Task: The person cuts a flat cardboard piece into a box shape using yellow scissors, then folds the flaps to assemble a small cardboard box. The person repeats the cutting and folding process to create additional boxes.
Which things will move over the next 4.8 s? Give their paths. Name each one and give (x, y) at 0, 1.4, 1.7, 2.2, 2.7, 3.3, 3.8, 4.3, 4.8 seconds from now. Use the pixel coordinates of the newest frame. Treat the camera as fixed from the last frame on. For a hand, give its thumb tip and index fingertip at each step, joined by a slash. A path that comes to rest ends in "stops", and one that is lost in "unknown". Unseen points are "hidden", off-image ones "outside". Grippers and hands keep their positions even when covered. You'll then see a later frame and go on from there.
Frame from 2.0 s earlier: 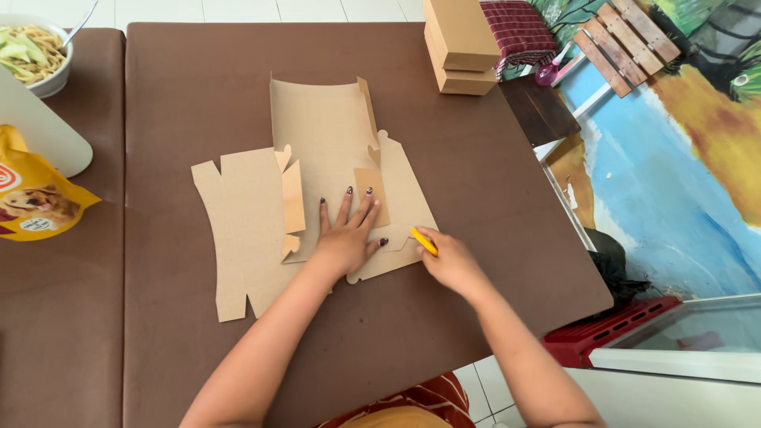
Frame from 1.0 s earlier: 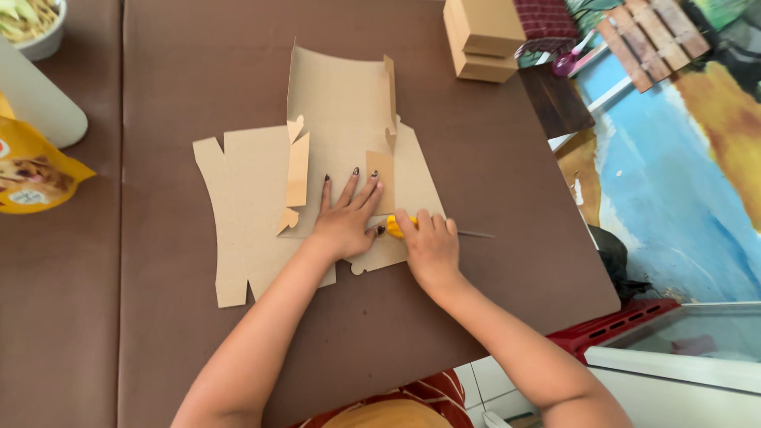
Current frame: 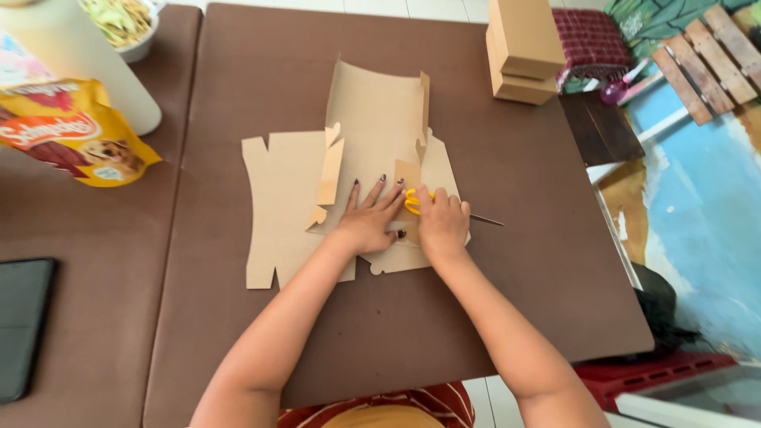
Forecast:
yellow-handled scissors: (430, 204) (484, 270) stops
folding brown cardboard box: (375, 155) (367, 161) (361, 139) (304, 148) (308, 111) (306, 129) (305, 126) (302, 126) (315, 147)
left hand: (398, 237)/(403, 192) outside/(16, 392) (221, 259)/(252, 211) (339, 131)/(341, 132) (360, 150)/(358, 132) (363, 144)/(364, 139) (369, 149)/(372, 147) (362, 147)/(367, 144) (335, 173)/(343, 171)
right hand: (429, 215)/(420, 194) (409, 213)/(418, 200) (415, 159)/(412, 139) (390, 184)/(374, 162) (418, 179)/(416, 175) (392, 151)/(402, 146) (388, 153)/(404, 149) (382, 150)/(384, 140) (405, 153)/(389, 127)

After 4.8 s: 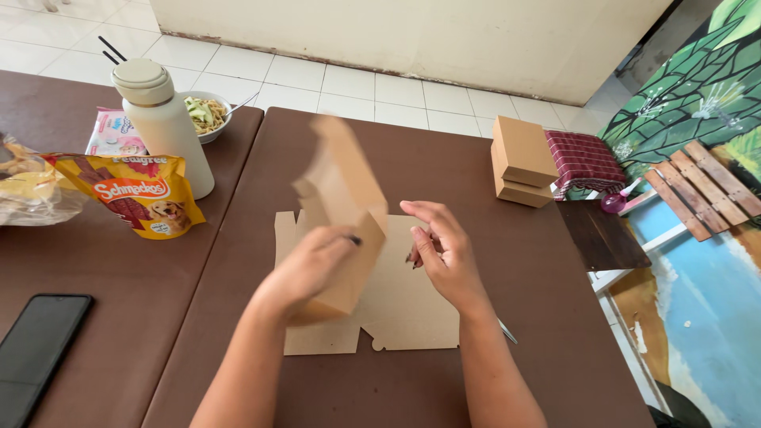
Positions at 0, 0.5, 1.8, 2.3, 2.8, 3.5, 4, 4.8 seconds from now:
folding brown cardboard box: (339, 220) (375, 243) (343, 237) (374, 238) (378, 219) (347, 256) (355, 261) (350, 256)
left hand: (353, 243)/(360, 243) (369, 256)/(378, 261) (366, 242)/(370, 231) (405, 269)/(417, 255) (411, 285)/(416, 273) (365, 219)/(364, 213) (379, 226)/(380, 220) (390, 234)/(390, 222)
right hand: (415, 231)/(402, 210) (399, 240)/(410, 234) (395, 249)/(386, 241) (413, 244)/(424, 206) (432, 216)/(455, 187) (371, 256)/(398, 219) (414, 224)/(410, 221) (408, 234)/(403, 228)

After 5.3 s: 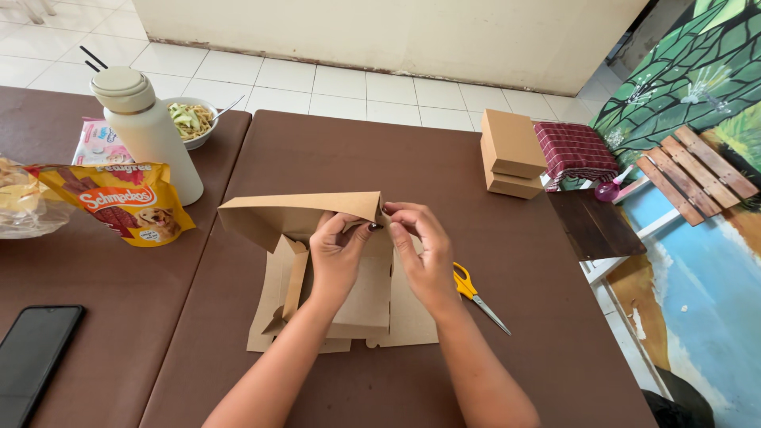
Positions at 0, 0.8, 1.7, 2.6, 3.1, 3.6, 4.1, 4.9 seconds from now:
folding brown cardboard box: (333, 256) (360, 238) (246, 257) (232, 237) (236, 231) (230, 239) (229, 238) (223, 217)
left hand: (372, 225)/(370, 217) (431, 293)/(445, 286) (332, 224)/(316, 228) (332, 269)/(323, 255) (314, 243)/(314, 243) (310, 242)/(320, 236) (309, 239)/(319, 232) (299, 229)/(305, 218)
right hand: (390, 226)/(389, 221) (431, 211)/(438, 188) (337, 270)/(347, 226) (325, 240)/(334, 228) (335, 223)/(335, 224) (321, 233)/(324, 230) (325, 236)/(322, 230) (311, 243)/(309, 233)

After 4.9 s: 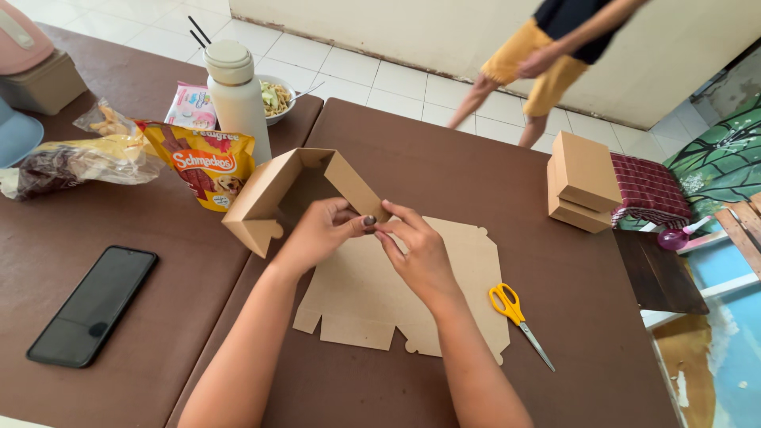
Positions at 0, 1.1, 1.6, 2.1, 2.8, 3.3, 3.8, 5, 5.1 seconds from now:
folding brown cardboard box: (300, 196) (367, 237) (364, 238) (361, 225) (358, 217) (361, 212) (366, 214) (299, 286) (297, 285)
left hand: (366, 219)/(371, 209) (370, 210)/(368, 201) (364, 204)/(370, 185) (377, 218)/(374, 181) (381, 214)/(379, 189) (381, 214)/(379, 187) (379, 218)/(378, 199) (344, 252)/(353, 232) (343, 252)/(350, 233)
right hand: (378, 236)/(378, 226) (401, 249)/(421, 190) (410, 255)/(402, 237) (404, 244)/(407, 233) (403, 221)/(416, 224) (403, 221)/(417, 226) (402, 220)/(416, 216) (372, 250)/(368, 221) (379, 237)/(374, 214)

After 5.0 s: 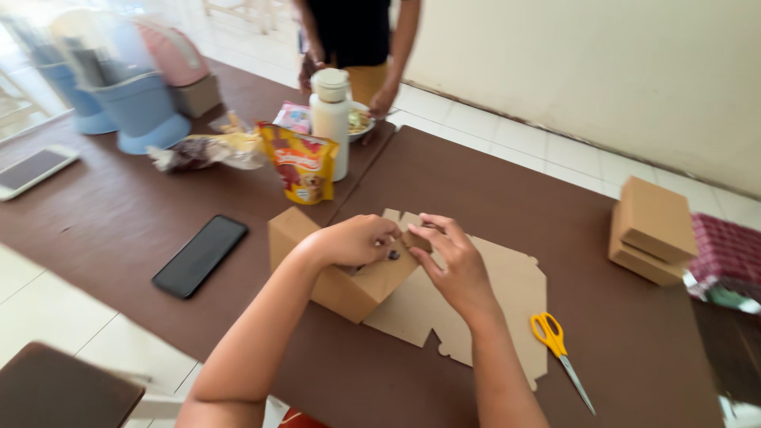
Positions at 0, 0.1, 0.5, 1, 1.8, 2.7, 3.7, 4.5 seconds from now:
folding brown cardboard box: (345, 271) (343, 270) (343, 268) (346, 268) (363, 263) (459, 220) (474, 255) (463, 254)
left hand: (387, 251)/(398, 237) (386, 251)/(395, 237) (398, 239)/(395, 236) (398, 239)/(398, 239) (402, 247)/(421, 231) (440, 272)/(402, 180) (450, 231)/(467, 211) (433, 219)/(445, 219)
right hand: (411, 250)/(411, 224) (419, 240)/(417, 218) (420, 235)/(412, 226) (421, 246)/(412, 242) (424, 253)/(448, 208) (464, 241)/(450, 228) (497, 249)/(479, 228) (478, 229)/(471, 227)

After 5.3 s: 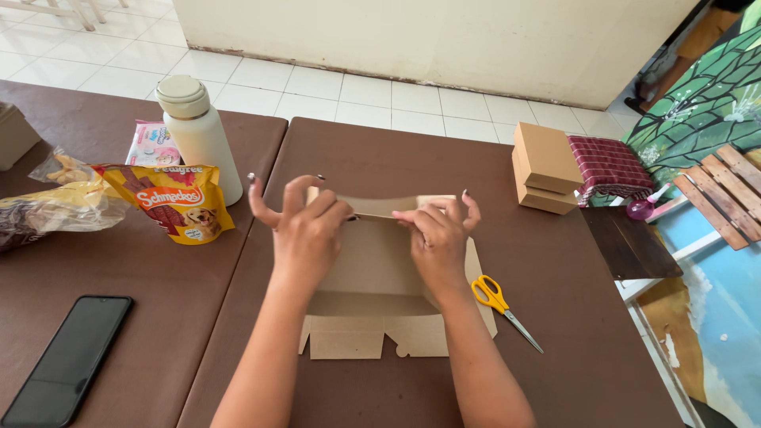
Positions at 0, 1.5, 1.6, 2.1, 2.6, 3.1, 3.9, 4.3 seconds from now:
folding brown cardboard box: (378, 252) (369, 227) (377, 229) (407, 172) (402, 173) (400, 187) (389, 171) (377, 232)
left hand: (332, 210)/(342, 217) (300, 192)/(313, 203) (314, 195)/(325, 205) (352, 205)/(297, 168) (376, 221)/(350, 170) (401, 240)/(394, 188) (387, 256)/(354, 180) (316, 220)/(292, 169)
right hand: (407, 218)/(394, 216) (470, 194)/(488, 172) (482, 186)/(462, 182) (512, 183)/(490, 175) (433, 211)/(466, 163) (422, 222)/(424, 184) (398, 231)/(417, 195) (445, 251)/(453, 198)

